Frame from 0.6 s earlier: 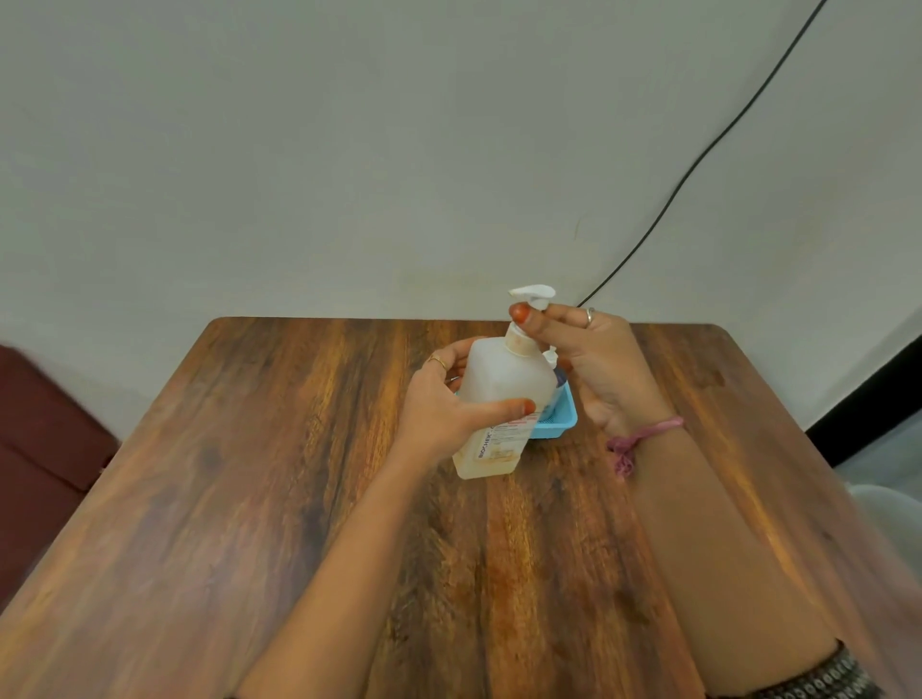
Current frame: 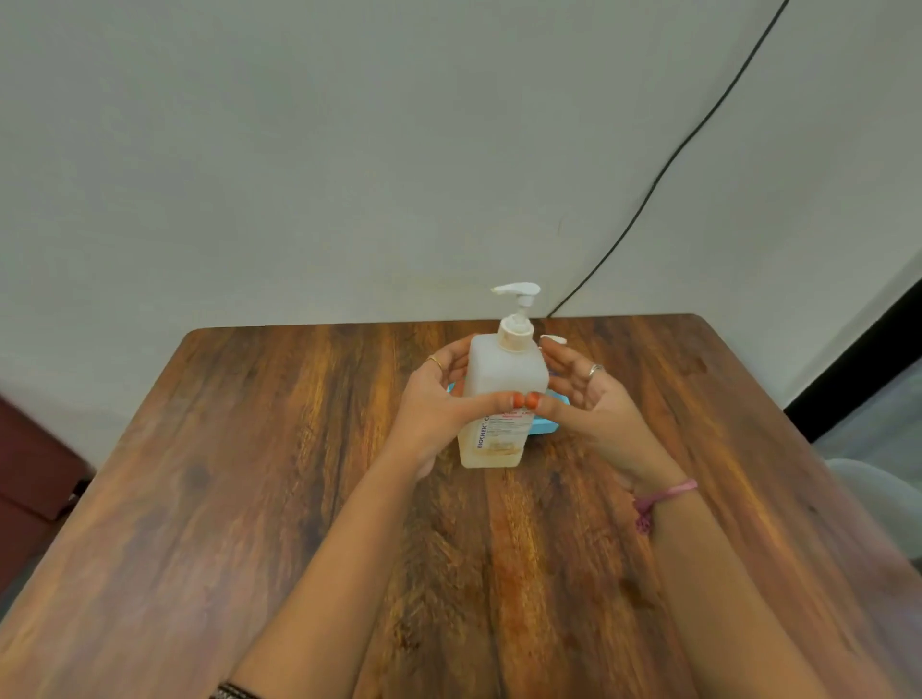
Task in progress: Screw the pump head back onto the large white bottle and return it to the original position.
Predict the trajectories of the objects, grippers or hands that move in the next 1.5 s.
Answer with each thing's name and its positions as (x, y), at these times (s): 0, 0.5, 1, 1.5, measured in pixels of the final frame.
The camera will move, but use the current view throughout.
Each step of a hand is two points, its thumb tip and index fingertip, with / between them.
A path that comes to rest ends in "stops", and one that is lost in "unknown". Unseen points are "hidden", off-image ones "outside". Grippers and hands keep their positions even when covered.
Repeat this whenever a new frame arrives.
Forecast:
large white pump bottle: (501, 393) (591, 376) (707, 341) (721, 322)
left hand: (526, 398)/(484, 343) (602, 367)/(568, 346) (699, 329)/(685, 320) (708, 323)/(695, 314)
right hand: (524, 397)/(539, 341) (615, 384)/(620, 346) (740, 349)/(724, 326) (748, 333)/(735, 307)

